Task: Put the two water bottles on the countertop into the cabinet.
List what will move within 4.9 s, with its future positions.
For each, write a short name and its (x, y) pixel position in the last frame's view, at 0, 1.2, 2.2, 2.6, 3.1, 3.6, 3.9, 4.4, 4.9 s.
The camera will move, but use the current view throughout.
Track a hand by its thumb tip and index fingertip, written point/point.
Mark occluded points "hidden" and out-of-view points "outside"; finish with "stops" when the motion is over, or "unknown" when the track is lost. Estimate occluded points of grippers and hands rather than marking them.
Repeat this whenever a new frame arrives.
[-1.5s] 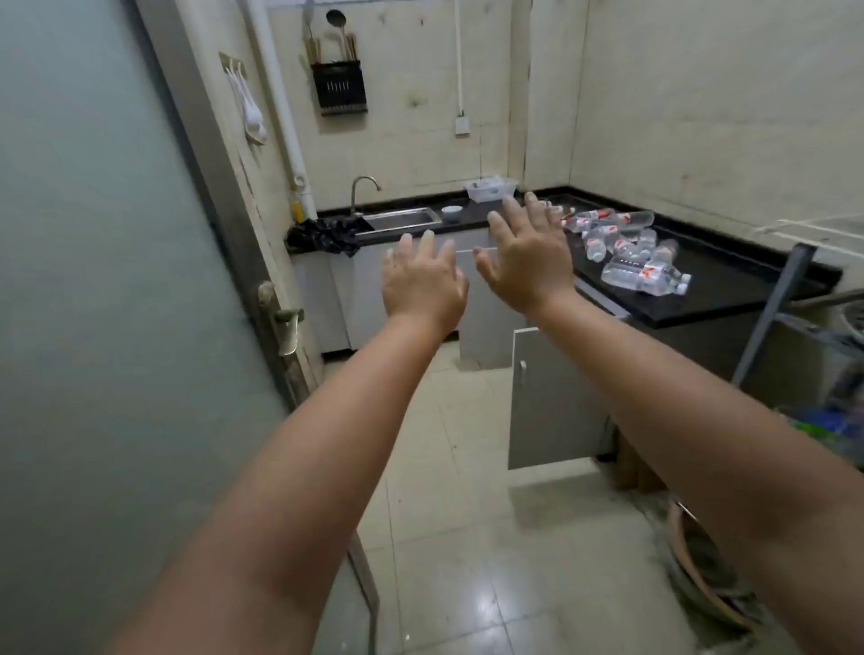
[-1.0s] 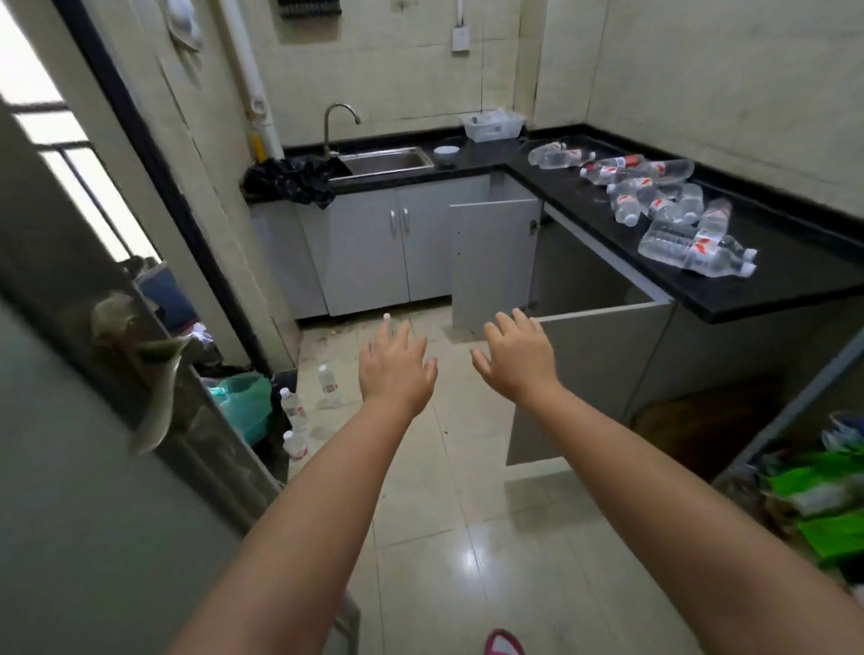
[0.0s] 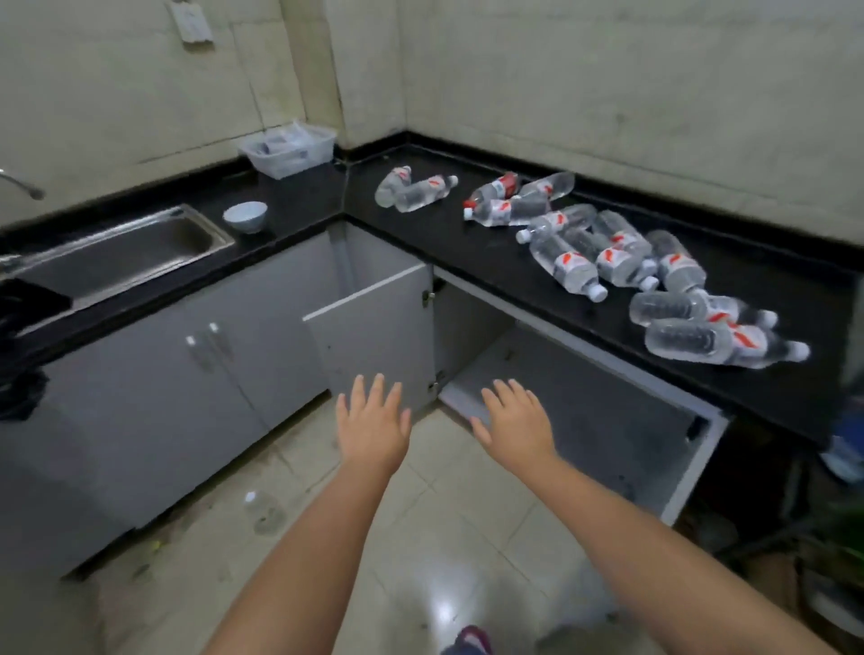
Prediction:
clear water bottle with white cap: (567, 265) (563, 263) (560, 237) (512, 247) (424, 332) (458, 372) (458, 384) (458, 379) (462, 364)
clear water bottle with white cap: (722, 343) (712, 336) (702, 333) (584, 308) (471, 362) (486, 385) (481, 398) (478, 391) (472, 367)
left hand: (407, 401)/(396, 372) (593, 288)/(616, 288) (549, 265)/(581, 256) (512, 214)/(523, 198) (425, 317)/(441, 320) (453, 359)/(462, 360) (456, 371)/(465, 373) (461, 366)/(463, 362) (462, 348)/(467, 340)
right hand: (479, 462)/(493, 430) (658, 306)/(662, 350) (761, 268)/(780, 271) (593, 282)/(610, 271) (479, 341)/(489, 338) (489, 379)/(497, 375) (486, 388)/(490, 385) (482, 381)/(488, 375) (477, 358)/(483, 351)

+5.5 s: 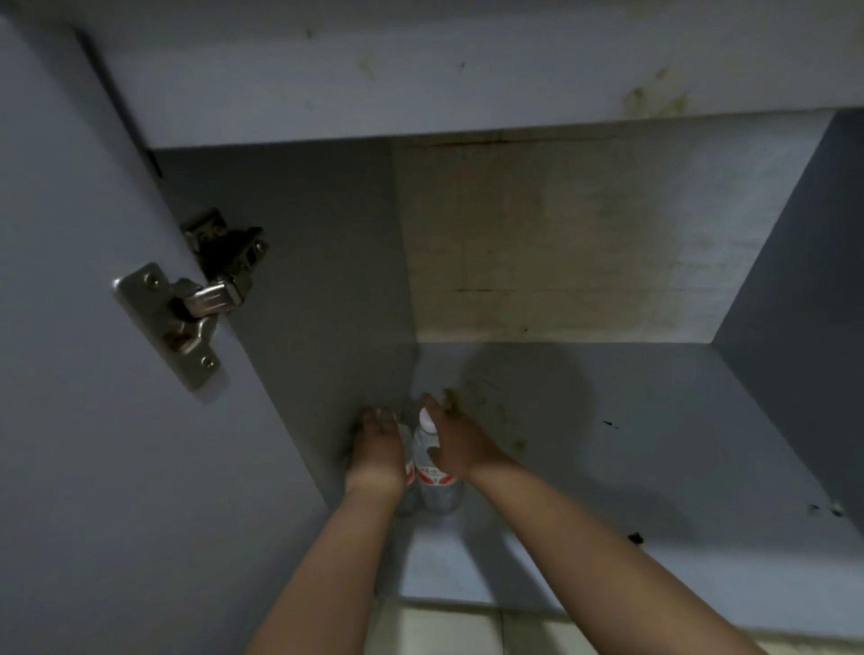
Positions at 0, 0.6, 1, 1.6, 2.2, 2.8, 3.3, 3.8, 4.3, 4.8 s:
clear water bottle with white cap: (406, 470) (390, 453) stops
clear water bottle with white cap: (435, 466) (442, 443) stops
clear water bottle with white cap: outside outside outside outside outside outside hidden hidden outside (539, 555)
clear water bottle with white cap: outside outside outside outside outside hidden hidden hidden outside (620, 566)
left hand: (389, 440)/(373, 398) (608, 575)/(527, 464) unknown
right hand: (433, 446)/(424, 393) (812, 526)/(705, 445) unknown

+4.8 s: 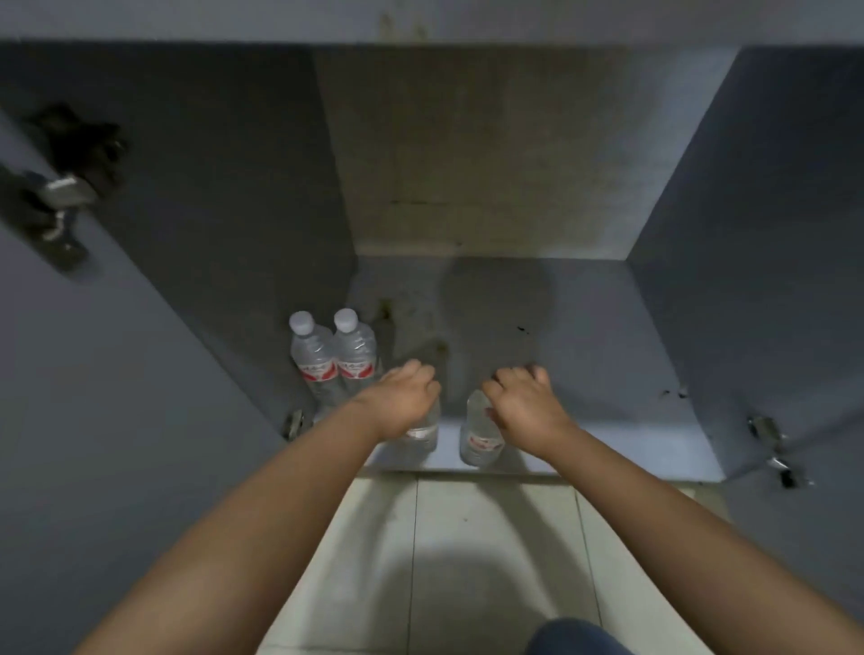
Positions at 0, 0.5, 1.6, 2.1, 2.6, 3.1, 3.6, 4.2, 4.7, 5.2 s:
clear water bottle with white cap: (421, 423) (415, 407) (398, 360) (402, 361) (406, 358) (398, 342) stops
clear water bottle with white cap: (482, 428) (475, 416) (433, 362) (433, 360) (436, 356) (444, 337) stops
left hand: (407, 392)/(430, 377) (408, 367)/(425, 350) (389, 329)/(414, 292) (391, 342)/(396, 290) (384, 344)/(389, 300) (416, 400)/(395, 351) unknown
right hand: (492, 401)/(487, 381) (473, 384)/(466, 363) (426, 329)/(418, 302) (427, 326)/(423, 298) (425, 331)/(423, 291) (527, 453)/(549, 454) unknown

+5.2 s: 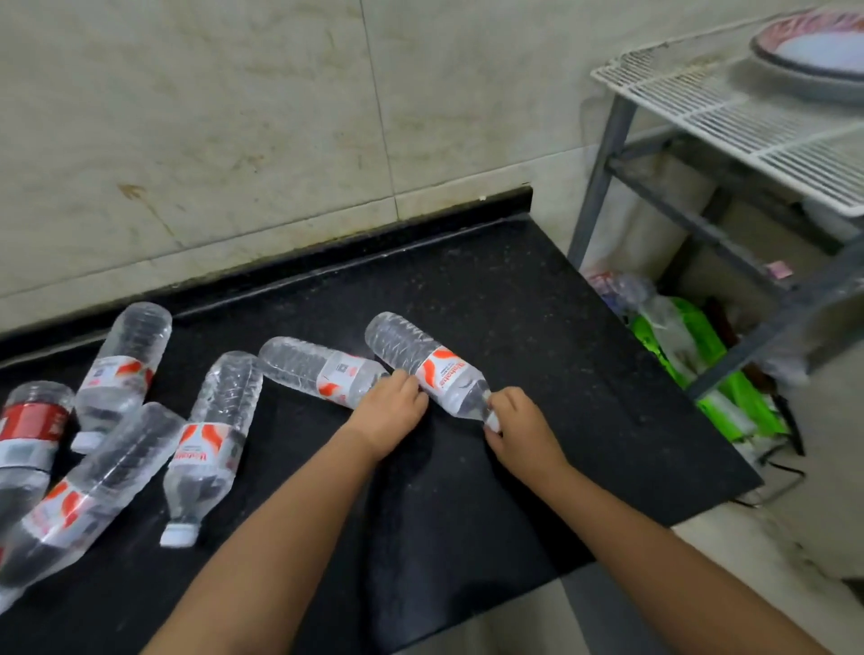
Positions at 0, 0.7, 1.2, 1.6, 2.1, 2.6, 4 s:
clear water bottle with white cap: (328, 373) outside outside outside outside (381, 631) (374, 571)
clear water bottle with white cap: (431, 367) (458, 541) outside outside (432, 654) (425, 599) (396, 554)
left hand: (392, 447)/(393, 421) (256, 625)/(249, 544) outside outside outside (373, 621)/(389, 600) (366, 546)/(360, 527)
right hand: (493, 430)/(491, 413) (432, 515)/(423, 463) outside outside (440, 652)/(428, 624) (425, 594)/(417, 574) (388, 544)/(380, 527)

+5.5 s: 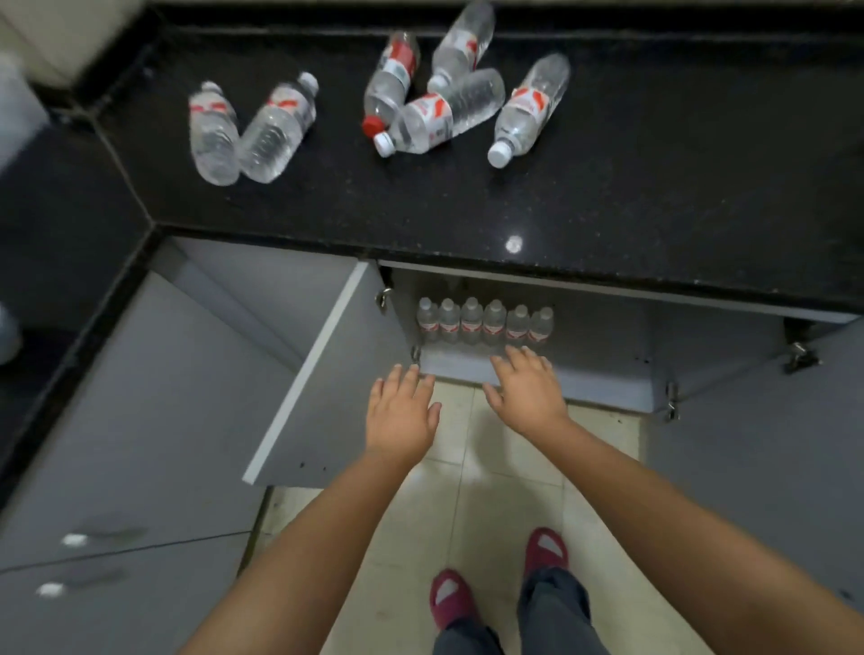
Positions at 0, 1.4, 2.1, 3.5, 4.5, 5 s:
clear water bottle with white cap: (441, 113) (450, 114) (474, 339) (568, 366) (563, 342) (565, 342)
clear water bottle with white cap: (529, 108) (538, 110) (640, 351) (602, 374) (585, 343) (586, 345)
left hand: (437, 395)/(427, 362) (417, 163)/(409, 138) (500, 272)/(457, 255) (571, 355)/(564, 349) (575, 325)/(570, 314) (576, 328)/(575, 312)
right hand: (485, 379)/(492, 347) (525, 193)/(522, 173) (679, 304)/(665, 257) (614, 369)/(610, 361) (591, 330)/(589, 324) (589, 330)/(591, 313)

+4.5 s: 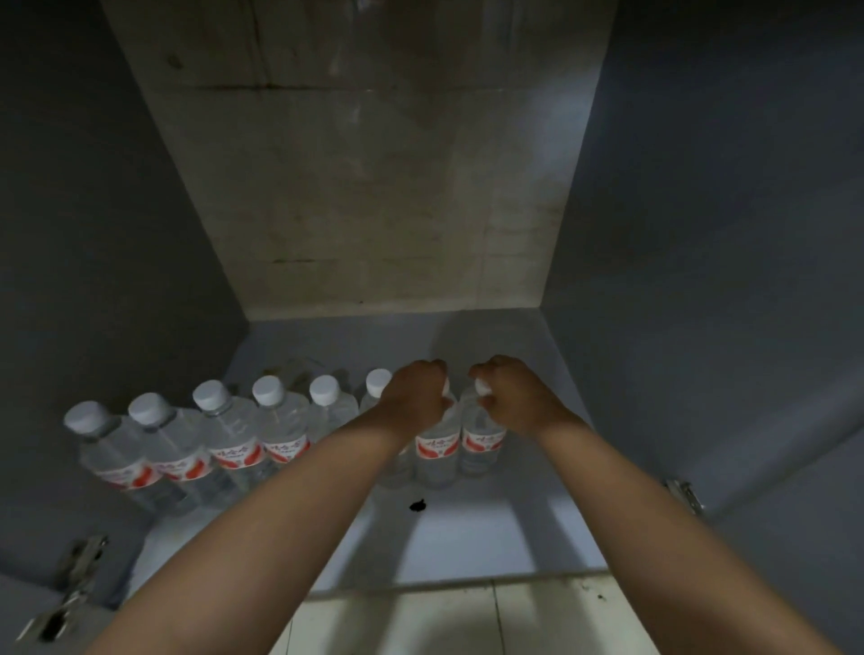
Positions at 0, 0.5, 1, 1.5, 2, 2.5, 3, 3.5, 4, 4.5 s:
clear water bottle with white cap: (436, 439) (440, 438) (425, 403) stops
clear water bottle with white cap: (481, 431) (483, 433) (483, 383) stops
left hand: (450, 394)/(437, 376) (453, 399)/(445, 368) (345, 519)/(352, 458) unknown
right hand: (485, 397)/(478, 387) (481, 398)/(476, 365) (441, 461)/(461, 428) unknown

